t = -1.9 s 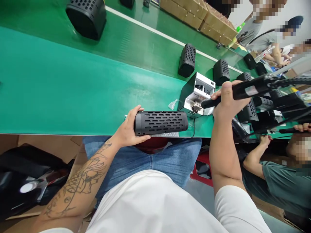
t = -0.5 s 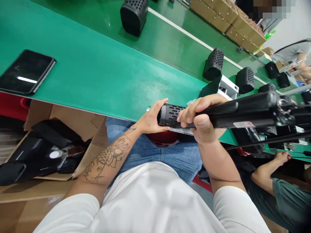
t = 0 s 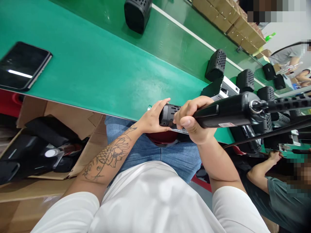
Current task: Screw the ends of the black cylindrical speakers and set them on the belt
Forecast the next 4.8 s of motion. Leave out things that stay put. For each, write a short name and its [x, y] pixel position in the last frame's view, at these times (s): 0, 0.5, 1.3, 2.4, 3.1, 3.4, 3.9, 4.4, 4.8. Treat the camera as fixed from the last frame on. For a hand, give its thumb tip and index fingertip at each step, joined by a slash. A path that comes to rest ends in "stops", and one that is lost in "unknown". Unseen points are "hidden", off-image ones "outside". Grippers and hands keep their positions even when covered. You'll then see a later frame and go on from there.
black electric screwdriver: [221, 112] [231, 111] [258, 104] outside [272, 130] [265, 128] [284, 120] [265, 106] [283, 134]
black cylindrical slotted speaker: [176, 116] [180, 83] [185, 41] [208, 52] stops
black cylindrical slotted speaker: [138, 13] [138, 13] [138, 13] [174, 115] [178, 119] [177, 119] [178, 120] stops
right hand: [177, 121]/[187, 119] [204, 125]/[201, 115] [247, 97]/[245, 105] outside/[305, 151] [248, 123]/[243, 127] [236, 125]/[237, 129] [267, 113]/[260, 117] [258, 96]/[256, 102] [266, 135]/[252, 132]

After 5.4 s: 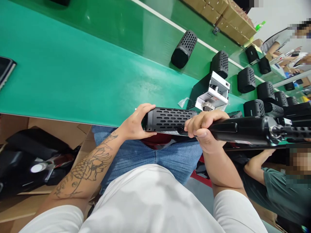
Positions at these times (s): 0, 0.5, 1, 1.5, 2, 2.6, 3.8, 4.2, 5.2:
black electric screwdriver: [233, 129] [237, 127] [247, 99] [271, 138] [204, 123] [184, 121] outside [269, 134] [252, 126]
black cylindrical slotted speaker: [171, 120] [170, 120] [172, 120] [171, 120] [166, 120] [155, 119] [206, 59] stops
black cylindrical slotted speaker: [61, 2] [61, 2] [61, 2] [61, 2] [61, 2] [61, 2] [169, 116] [169, 117] [171, 118]
left hand: [155, 132]/[156, 106] [154, 131]/[155, 106] [153, 131]/[155, 106] [155, 133]/[156, 106] [156, 133]/[158, 107] [157, 130]/[155, 106] [163, 125]/[171, 111] [164, 126]/[172, 110] [163, 127]/[173, 110]
right hand: [194, 131]/[204, 131] [205, 128]/[211, 128] [238, 87]/[236, 93] [277, 140]/[254, 127] [158, 134]/[171, 125] [142, 152]/[160, 129] [310, 133]/[292, 126] [242, 128]/[234, 128] [228, 125]/[229, 127]

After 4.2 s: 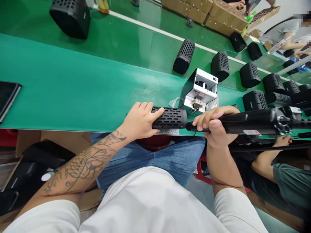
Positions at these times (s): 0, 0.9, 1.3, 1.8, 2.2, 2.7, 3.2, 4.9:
black electric screwdriver: [238, 123] [224, 118] [232, 90] [245, 113] [201, 115] [199, 110] [195, 113] [175, 117]
left hand: [156, 128]/[162, 111] [156, 129]/[163, 111] [154, 126]/[155, 103] [149, 131]/[140, 102] [149, 131]/[142, 102] [150, 131]/[143, 102] [152, 132]/[144, 103] [152, 135]/[145, 109]
right hand: [210, 120]/[210, 122] [201, 119]/[208, 121] [220, 81]/[223, 87] [227, 108]/[226, 108] [170, 119]/[181, 117] [165, 114]/[178, 115] [162, 116]/[177, 120] [135, 133]/[150, 119]

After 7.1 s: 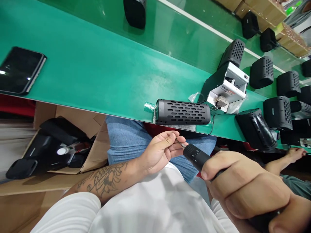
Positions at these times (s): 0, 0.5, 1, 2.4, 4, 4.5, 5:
black electric screwdriver: hidden hidden [229, 169] [209, 126] [294, 95] [307, 100] outside
black cylindrical slotted speaker: [183, 112] [183, 112] [183, 112] [180, 115] [173, 38] [198, 30] [198, 30]
black cylindrical slotted speaker: [135, 12] [135, 12] [135, 12] [135, 12] [135, 12] [135, 12] [159, 21]
left hand: [180, 134]/[175, 135] [178, 137]/[176, 134] [170, 140]/[176, 136] [169, 129]/[169, 100] [163, 66]/[147, 42] [171, 29]/[151, 4] [141, 63]/[128, 38]

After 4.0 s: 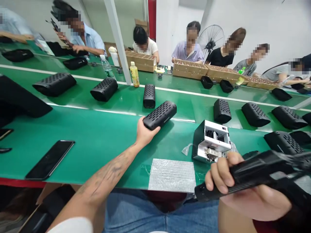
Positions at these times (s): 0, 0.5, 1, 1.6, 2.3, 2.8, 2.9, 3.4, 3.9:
black electric screwdriver: [245, 175] [268, 171] [288, 168] [269, 163] [257, 205] outside outside outside outside
black cylindrical slotted speaker: [160, 115] [177, 104] stops
black cylindrical slotted speaker: [149, 96] [149, 96] [144, 115] [172, 173] [174, 173] [172, 173] [172, 172] [161, 169] [151, 166]
large black speaker housing with glossy panel: [253, 156] [253, 156] [253, 156] [253, 156] [253, 156] [253, 156] [253, 156] [253, 156] outside
left hand: [158, 129]/[145, 117] [162, 103]/[147, 96] [139, 135]/[131, 121] [157, 190]/[154, 155] [160, 190]/[155, 156] [157, 187]/[153, 160] [156, 184]/[155, 161] [225, 179]/[235, 175] [264, 169]/[291, 167]

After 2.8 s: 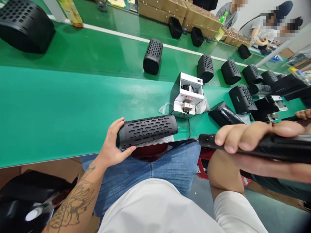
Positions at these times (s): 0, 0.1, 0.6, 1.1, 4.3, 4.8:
black electric screwdriver: [262, 145] [259, 136] [258, 141] [231, 174] [214, 133] [201, 121]
black cylindrical slotted speaker: [148, 131] [148, 130] [136, 129] [123, 128] [150, 130] [152, 132]
large black speaker housing with glossy panel: [226, 115] [226, 115] [226, 115] [243, 124] [3, 96] [3, 96]
left hand: [134, 145]/[124, 122] [133, 143]/[126, 122] [195, 126]/[203, 122] [224, 114]/[240, 110] [136, 149]/[125, 117] [136, 149]/[127, 123]
right hand: outside/[268, 129] outside/[273, 121] [300, 146]/[271, 131] [255, 176]/[235, 166] [241, 150]/[207, 121] [205, 135]/[189, 123]

